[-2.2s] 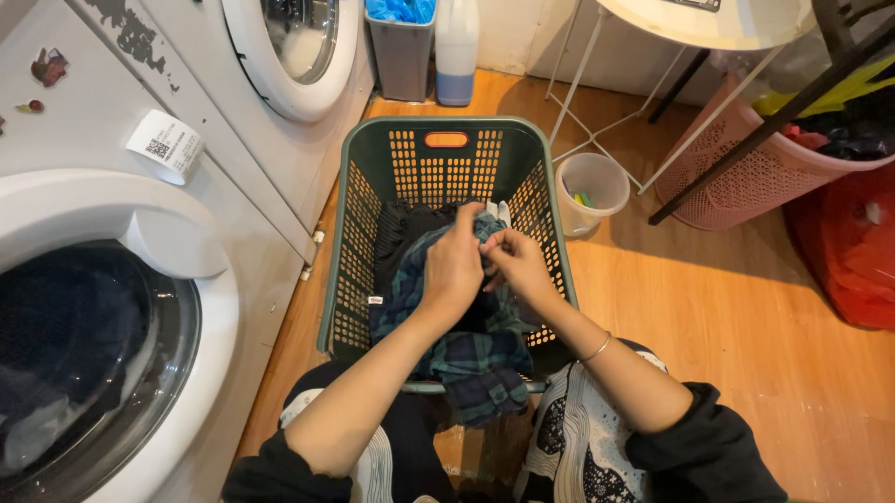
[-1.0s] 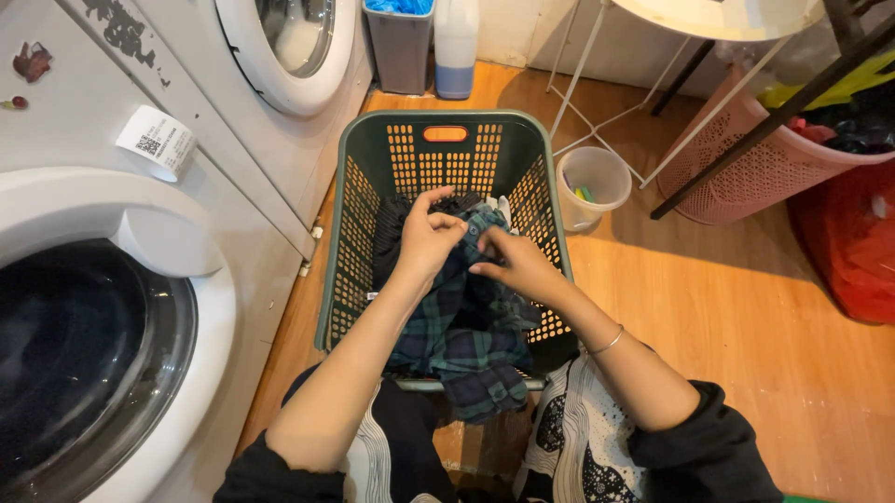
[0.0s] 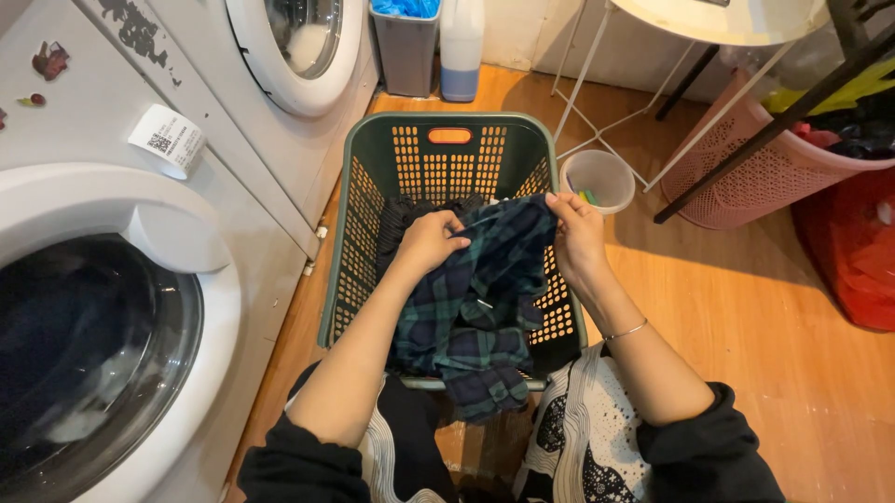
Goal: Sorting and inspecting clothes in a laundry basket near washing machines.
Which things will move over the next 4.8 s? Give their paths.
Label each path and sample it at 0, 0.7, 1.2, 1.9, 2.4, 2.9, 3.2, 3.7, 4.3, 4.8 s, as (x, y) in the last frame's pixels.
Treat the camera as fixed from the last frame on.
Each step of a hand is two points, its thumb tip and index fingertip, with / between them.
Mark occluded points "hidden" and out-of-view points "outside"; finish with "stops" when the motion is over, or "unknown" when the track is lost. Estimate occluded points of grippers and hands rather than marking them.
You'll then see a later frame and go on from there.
left hand: (466, 246)/(454, 232) (491, 234)/(494, 220) (492, 238)/(488, 227) (486, 231)/(486, 221) (478, 233)/(480, 228) (485, 236)/(477, 230) (489, 242)/(483, 236) (492, 250)/(485, 243) (486, 247)/(482, 242) (482, 238)/(476, 239)
right hand: (548, 199)/(545, 201) (505, 230)/(502, 230) (506, 229)/(508, 229) (505, 228)/(503, 231) (503, 232)/(498, 234) (500, 236)/(500, 238) (501, 237)/(501, 240) (499, 241)/(504, 246) (497, 241)/(499, 246) (491, 246)/(498, 246)

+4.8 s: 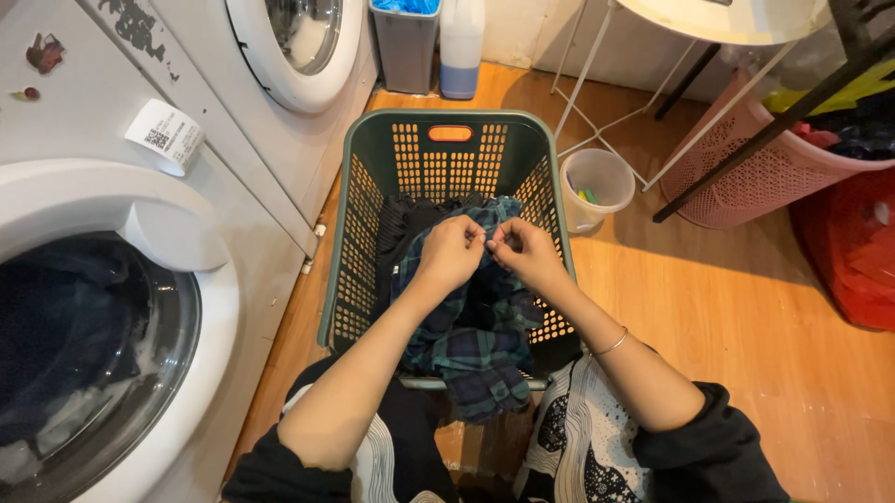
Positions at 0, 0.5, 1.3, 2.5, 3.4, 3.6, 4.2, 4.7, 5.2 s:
left hand: (481, 236)/(475, 237) (468, 215)/(465, 217) (426, 186)/(421, 178) (495, 230)/(494, 216) (485, 227)/(482, 223) (483, 230)/(481, 228) (480, 233)/(482, 226) (490, 238)/(483, 214) (481, 234)/(483, 210)
right hand: (490, 244)/(497, 244) (486, 251)/(498, 249) (506, 241)/(514, 242) (505, 221)/(510, 225) (500, 230)/(497, 230) (499, 233)/(495, 233) (489, 242)/(492, 243) (487, 245)/(492, 245) (483, 246)/(489, 246)

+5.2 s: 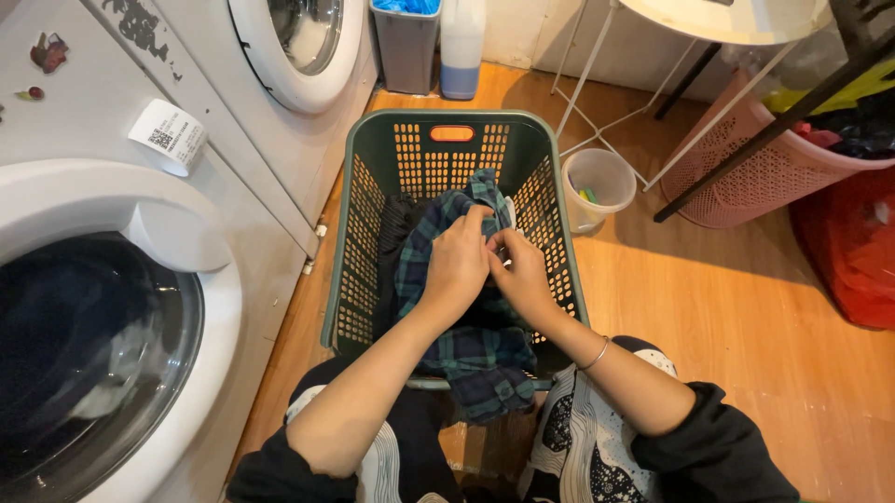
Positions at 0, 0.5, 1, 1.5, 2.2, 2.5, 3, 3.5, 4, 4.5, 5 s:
left hand: (483, 237)/(486, 213) (484, 233)/(480, 196) (481, 232)/(474, 188) (468, 220)/(426, 165) (485, 252)/(477, 234) (491, 242)/(476, 216) (478, 228)/(471, 220) (488, 219)/(489, 216) (500, 236)/(501, 229) (495, 230)/(490, 227) (493, 230)/(485, 225)
right hand: (485, 249)/(492, 248) (486, 250)/(496, 242) (492, 238)/(492, 242) (477, 259)/(486, 252) (550, 202)/(541, 207) (553, 201)/(543, 207) (559, 199)/(555, 200) (515, 225)/(517, 224) (516, 222)/(511, 217) (529, 215)/(526, 213) (500, 239)/(508, 240)

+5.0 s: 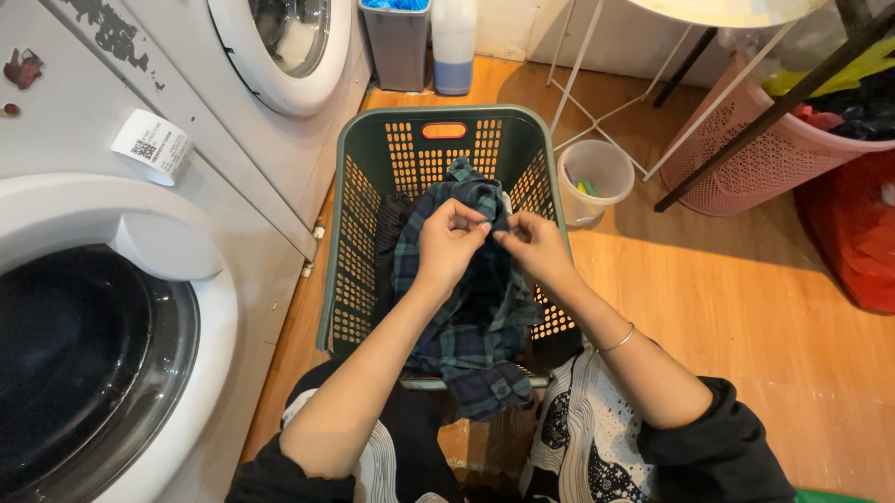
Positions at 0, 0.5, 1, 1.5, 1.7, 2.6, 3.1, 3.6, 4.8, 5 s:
left hand: (488, 226)/(479, 222) (492, 231)/(489, 227) (488, 224)/(483, 221) (483, 223)/(481, 221) (482, 221)/(480, 220) (483, 222)/(481, 219) (482, 227)/(478, 225) (486, 234)/(486, 231) (486, 244)/(497, 194) (483, 243)/(498, 198)

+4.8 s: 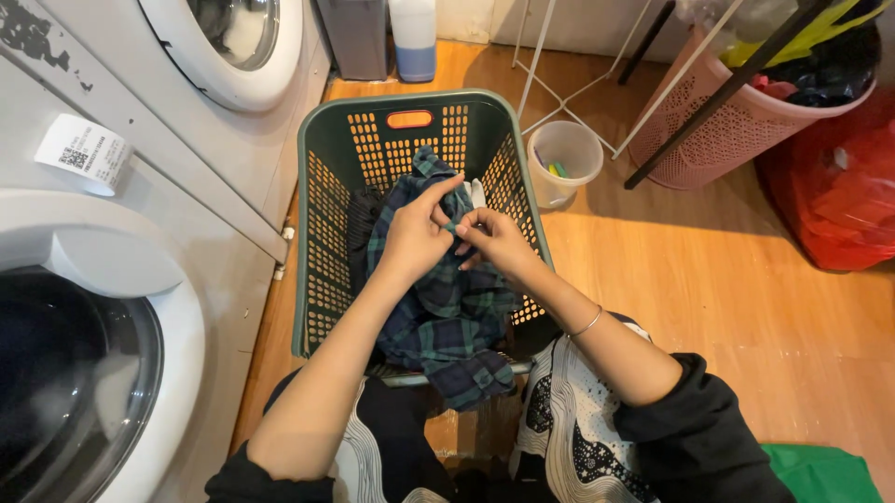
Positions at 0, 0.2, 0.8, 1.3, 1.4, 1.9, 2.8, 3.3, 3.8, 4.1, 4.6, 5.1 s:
green and navy plaid shirt: (445, 291) (442, 290) (440, 288) (441, 286) (444, 284) (440, 281) (441, 280) (440, 291) (442, 296) (443, 297) (441, 303) (436, 310)
left hand: (454, 232)/(462, 180) (450, 231)/(462, 184) (442, 210)/(436, 181) (464, 239)/(450, 217) (457, 228)/(445, 216) (404, 211)/(392, 196) (402, 204)/(394, 195) (468, 222)/(460, 209) (459, 219)/(453, 208) (457, 222)/(455, 210) (449, 238)/(442, 236) (444, 243)/(441, 249)
right hand: (459, 228)/(460, 235) (461, 224)/(462, 230) (455, 221)/(464, 221) (490, 208)/(483, 201) (494, 202)/(487, 195) (500, 213)/(507, 203) (507, 196)/(505, 198) (477, 216)/(482, 215) (480, 212)/(476, 214) (477, 215)/(473, 217) (462, 231)/(460, 236) (457, 242)/(459, 241)

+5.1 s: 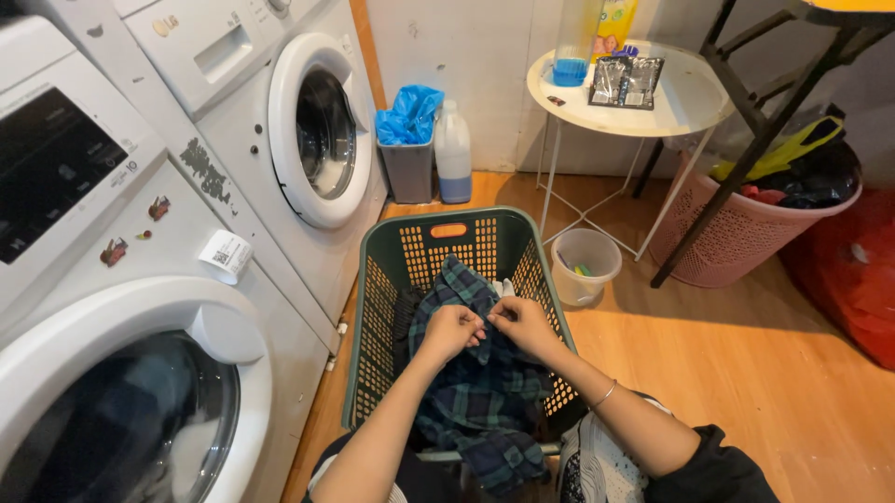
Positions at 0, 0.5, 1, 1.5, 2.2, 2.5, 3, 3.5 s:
left hand: (480, 322)/(478, 328) (483, 322)/(478, 329) (493, 342)/(478, 335) (488, 335)/(479, 327) (482, 325)/(481, 321) (482, 327)/(478, 323) (486, 322)/(478, 322) (477, 313)/(473, 312)

